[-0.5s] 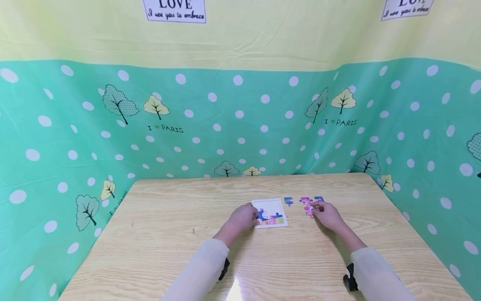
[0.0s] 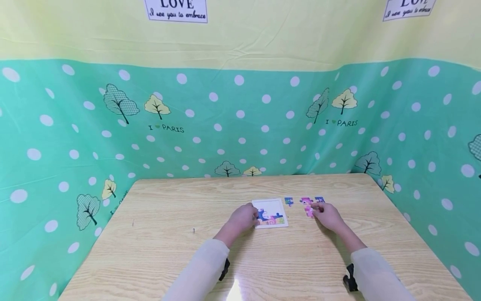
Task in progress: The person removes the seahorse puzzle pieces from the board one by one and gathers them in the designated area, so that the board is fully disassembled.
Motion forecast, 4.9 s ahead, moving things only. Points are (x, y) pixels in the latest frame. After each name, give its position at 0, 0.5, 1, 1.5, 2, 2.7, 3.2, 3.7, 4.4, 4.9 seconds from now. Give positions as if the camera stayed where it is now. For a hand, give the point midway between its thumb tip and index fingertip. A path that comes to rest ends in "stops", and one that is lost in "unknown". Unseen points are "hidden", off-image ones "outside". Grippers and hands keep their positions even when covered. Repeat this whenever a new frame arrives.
right hand: (311, 210) (309, 213) (309, 212) (307, 210) (300, 208) (288, 207) (278, 207) (270, 208) (264, 210) (261, 211)

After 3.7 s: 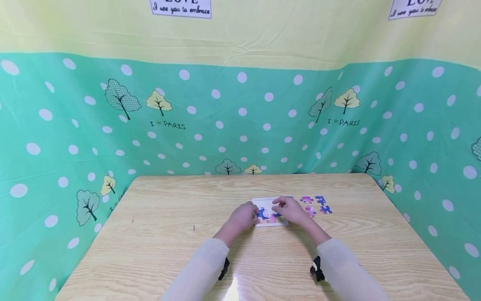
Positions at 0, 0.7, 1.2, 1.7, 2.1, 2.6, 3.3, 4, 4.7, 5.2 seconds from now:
right hand: (270, 207) (264, 209) stops

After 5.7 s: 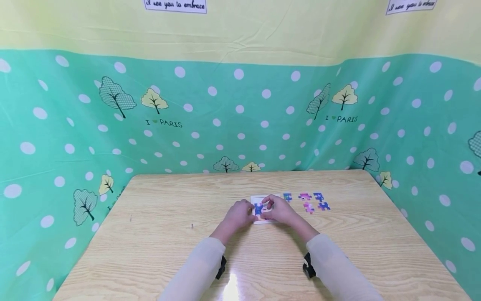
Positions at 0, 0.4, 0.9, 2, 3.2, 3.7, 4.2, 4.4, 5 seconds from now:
blue puzzle piece: (259, 208) (258, 208) (258, 208) (259, 208) (260, 206) (270, 203) (281, 201) (285, 202) (290, 203)
right hand: (259, 211) (259, 211) (259, 210) (260, 207) (262, 205) (271, 201) (284, 198) (288, 199) (293, 201)

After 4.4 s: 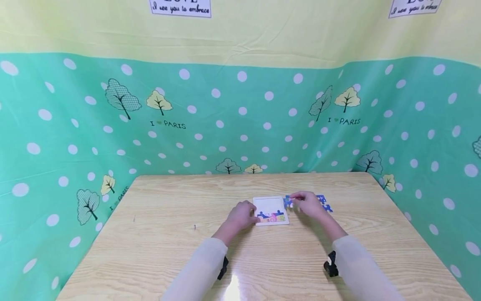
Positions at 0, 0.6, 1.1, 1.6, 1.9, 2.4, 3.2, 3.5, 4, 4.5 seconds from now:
right hand: (291, 200) (295, 202) (295, 205) (295, 206) (295, 206) (292, 210) (293, 209) (293, 210) (289, 210) (280, 213)

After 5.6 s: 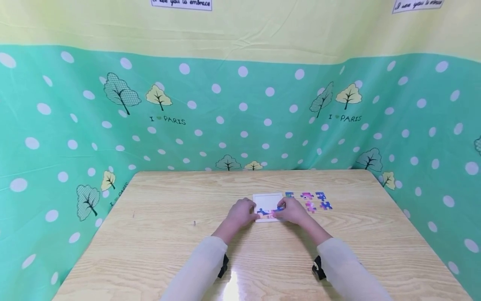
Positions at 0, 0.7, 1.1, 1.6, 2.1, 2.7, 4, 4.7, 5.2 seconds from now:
blue and yellow corner puzzle piece: (280, 211) (279, 211) (280, 210) (280, 210) (279, 210) (279, 210) (283, 210) (296, 210) (304, 211)
right hand: (274, 213) (274, 212) (275, 211) (275, 211) (274, 212) (274, 212) (281, 205) (294, 205) (303, 206)

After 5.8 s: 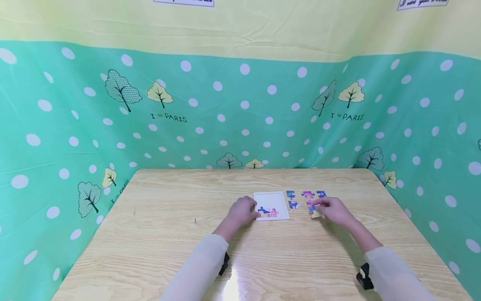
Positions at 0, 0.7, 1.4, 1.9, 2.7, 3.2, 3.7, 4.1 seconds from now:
blue and yellow corner puzzle piece: (315, 212) (322, 213) (328, 215) stops
right hand: (314, 206) (322, 208) (329, 210) (331, 211) (333, 214) (330, 215) stops

